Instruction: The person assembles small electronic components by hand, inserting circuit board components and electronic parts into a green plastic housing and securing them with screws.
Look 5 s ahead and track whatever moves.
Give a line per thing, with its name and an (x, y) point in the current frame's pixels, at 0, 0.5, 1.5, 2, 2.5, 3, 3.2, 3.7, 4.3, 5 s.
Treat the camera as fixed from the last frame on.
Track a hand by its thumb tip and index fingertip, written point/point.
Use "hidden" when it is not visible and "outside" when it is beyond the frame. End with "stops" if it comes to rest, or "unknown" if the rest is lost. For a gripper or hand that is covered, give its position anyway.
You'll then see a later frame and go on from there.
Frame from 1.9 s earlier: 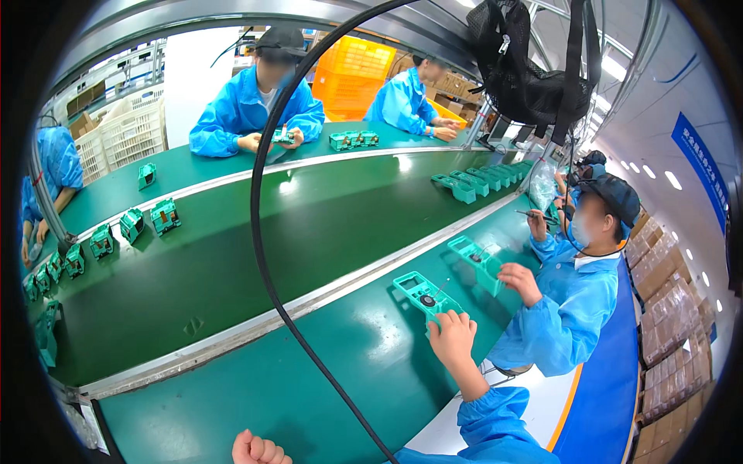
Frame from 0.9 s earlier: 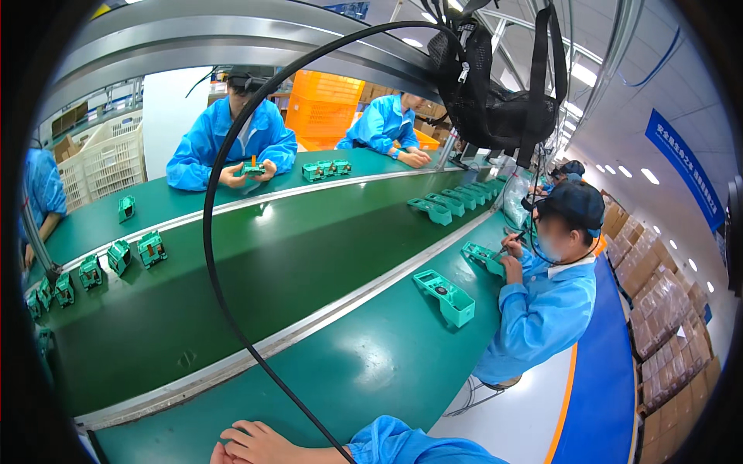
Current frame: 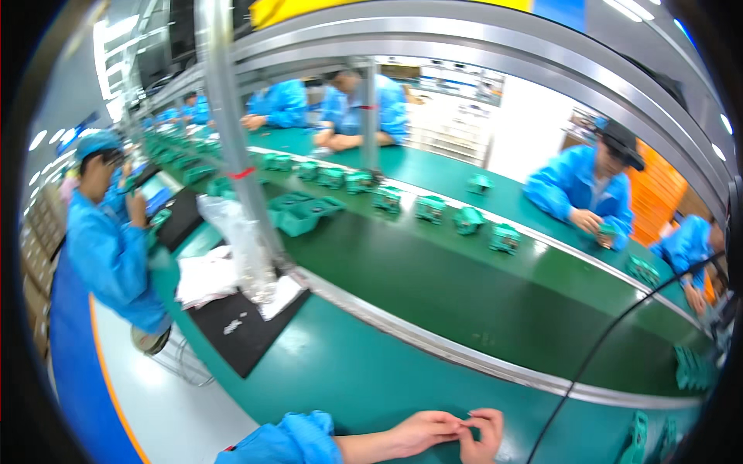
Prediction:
green plastic housing: (311, 215) (311, 215) (311, 215) (318, 213) (465, 402) (480, 443) (475, 442) (476, 442) (501, 435) (563, 438)
left hand: (454, 423)/(460, 425) (461, 420)/(468, 422) (452, 410)/(456, 416) (305, 221)/(305, 215) (422, 367)/(435, 368) (473, 425)/(473, 428) (476, 426)/(474, 429) (476, 423)/(476, 427) (468, 421)/(478, 425) (472, 409)/(496, 416)
right hand: (462, 429)/(468, 426) (470, 424)/(472, 422) (468, 423)/(471, 422) (462, 413)/(465, 413) (502, 428)/(509, 429) (501, 452)/(502, 452) (501, 451)/(501, 452) (507, 445)/(510, 440) (504, 453)/(525, 434) (542, 451)/(552, 431)

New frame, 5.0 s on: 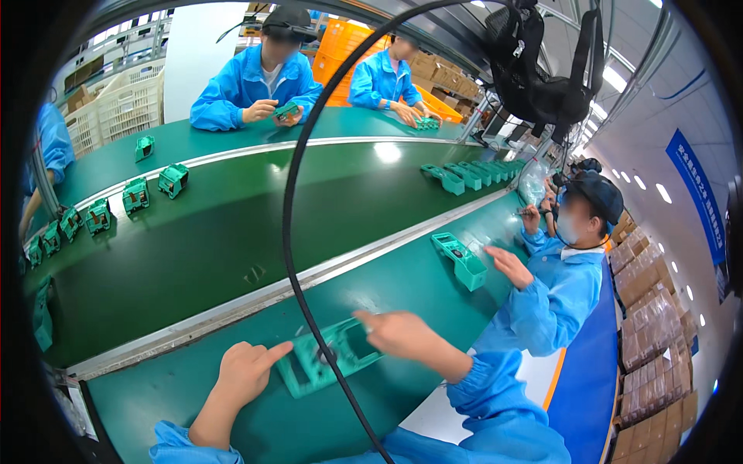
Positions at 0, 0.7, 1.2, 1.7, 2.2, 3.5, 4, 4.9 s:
green plastic housing: (330, 355) (428, 343) stops
green plastic housing: (43, 316) (43, 316) (47, 312) (261, 394) (272, 380) (231, 370) (258, 380) (280, 366)
left hand: (271, 360)/(294, 348) (249, 322)/(257, 307) (59, 310)/(58, 310) (221, 367)/(230, 360) (200, 367)/(226, 351) (255, 374)/(261, 370) (272, 386)/(292, 384) (320, 411)/(339, 402)
right hand: (377, 334)/(365, 313) (327, 369)/(323, 363) (281, 446)/(271, 444) (293, 356)/(289, 344) (277, 343)/(270, 335) (257, 374)/(255, 369) (281, 349)/(281, 341) (291, 350)/(293, 346)

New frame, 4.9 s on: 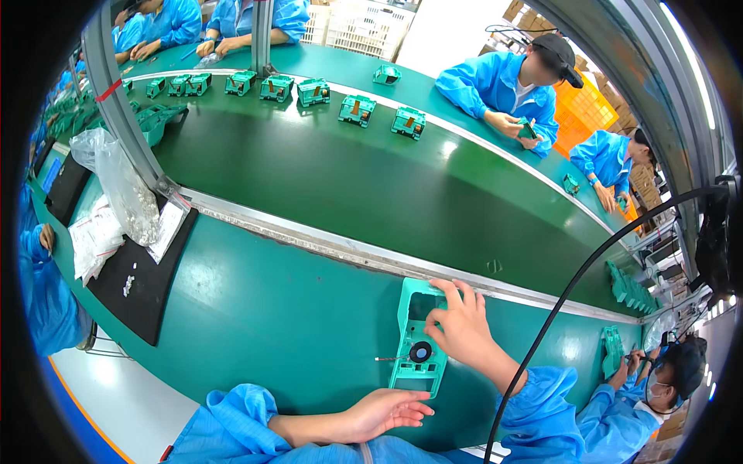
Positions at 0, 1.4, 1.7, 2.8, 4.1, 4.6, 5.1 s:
green plastic housing: (421, 339) hidden hidden hidden (580, 354) stops
left hand: (413, 394)/(429, 397) (400, 348)/(410, 358) (373, 333)/(382, 347) (366, 316)/(387, 324) (325, 309)/(316, 346) (258, 284)/(264, 312) (281, 284)/(338, 276)

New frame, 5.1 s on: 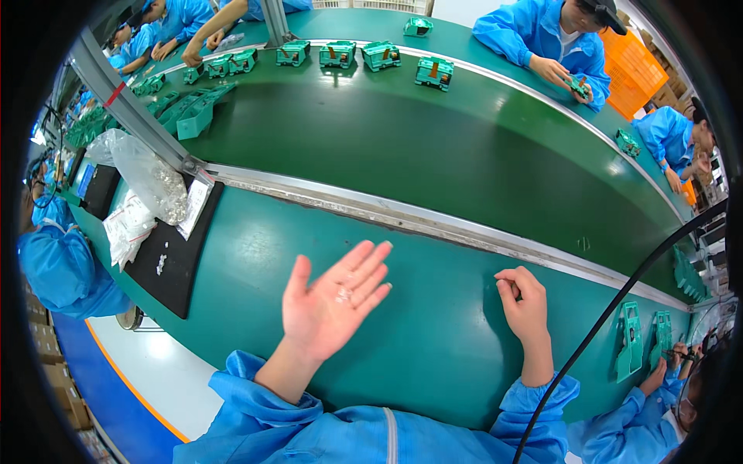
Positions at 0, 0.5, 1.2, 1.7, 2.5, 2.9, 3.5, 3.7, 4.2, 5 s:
green plastic housing: (200, 113) (200, 113) (200, 113) (200, 113) (200, 113) (200, 113) (200, 113) (200, 113) (200, 113) (221, 114)
small translucent white parts: (342, 295) (354, 299) hidden hidden (399, 359) (399, 307) hidden hidden hidden hidden
left hand: (296, 251)/(362, 239) (318, 256)/(383, 253) (282, 297)/(294, 255) (268, 355)/(271, 336) (386, 320)/(411, 328) (384, 271)/(428, 272) (412, 306)/(429, 307) (419, 318)/(425, 321) (426, 312)/(434, 314) (244, 122)/(243, 122)
right hand: (502, 283)/(501, 280) (505, 278)/(504, 277) (634, 424)/(635, 418) outside (622, 309)/(621, 297) (413, 313)/(421, 294) (429, 312)/(433, 308) (435, 325)/(440, 321) (437, 320)/(446, 315) (435, 304)/(440, 303)

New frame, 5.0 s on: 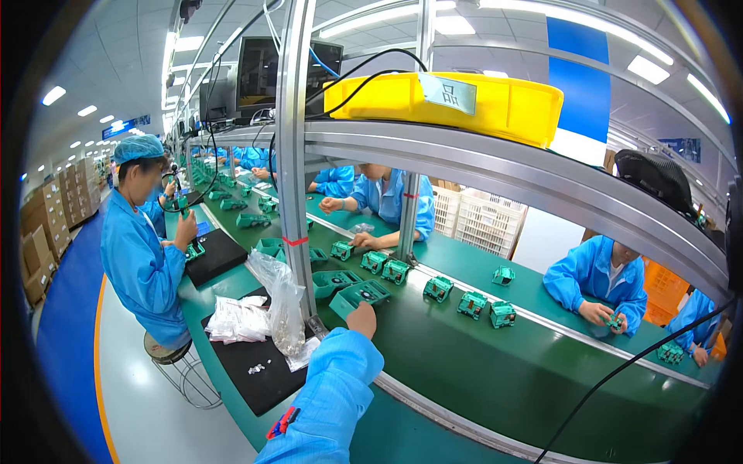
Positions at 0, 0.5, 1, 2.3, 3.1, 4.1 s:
green plastic housing: (359, 298) outside outside outside outside hidden
left hand: (367, 310)/(365, 309) (446, 462)/outside outside outside outside (406, 443)/(421, 449)
right hand: outside outside outside outside outside (400, 463)/(410, 460)

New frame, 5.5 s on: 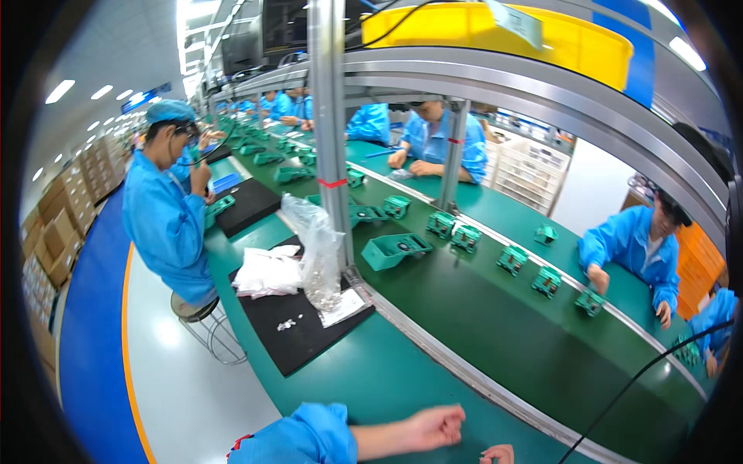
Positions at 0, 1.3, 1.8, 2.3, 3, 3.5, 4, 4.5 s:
green plastic housing: (395, 249) hidden hidden hidden hidden hidden (483, 449) (492, 442)
left hand: (455, 403)/(458, 408) (479, 431)/(490, 425) (498, 430)/(497, 425) (493, 445)/(489, 439) (493, 452)/(490, 444) (495, 452)/(490, 446) outside/(460, 452) outside

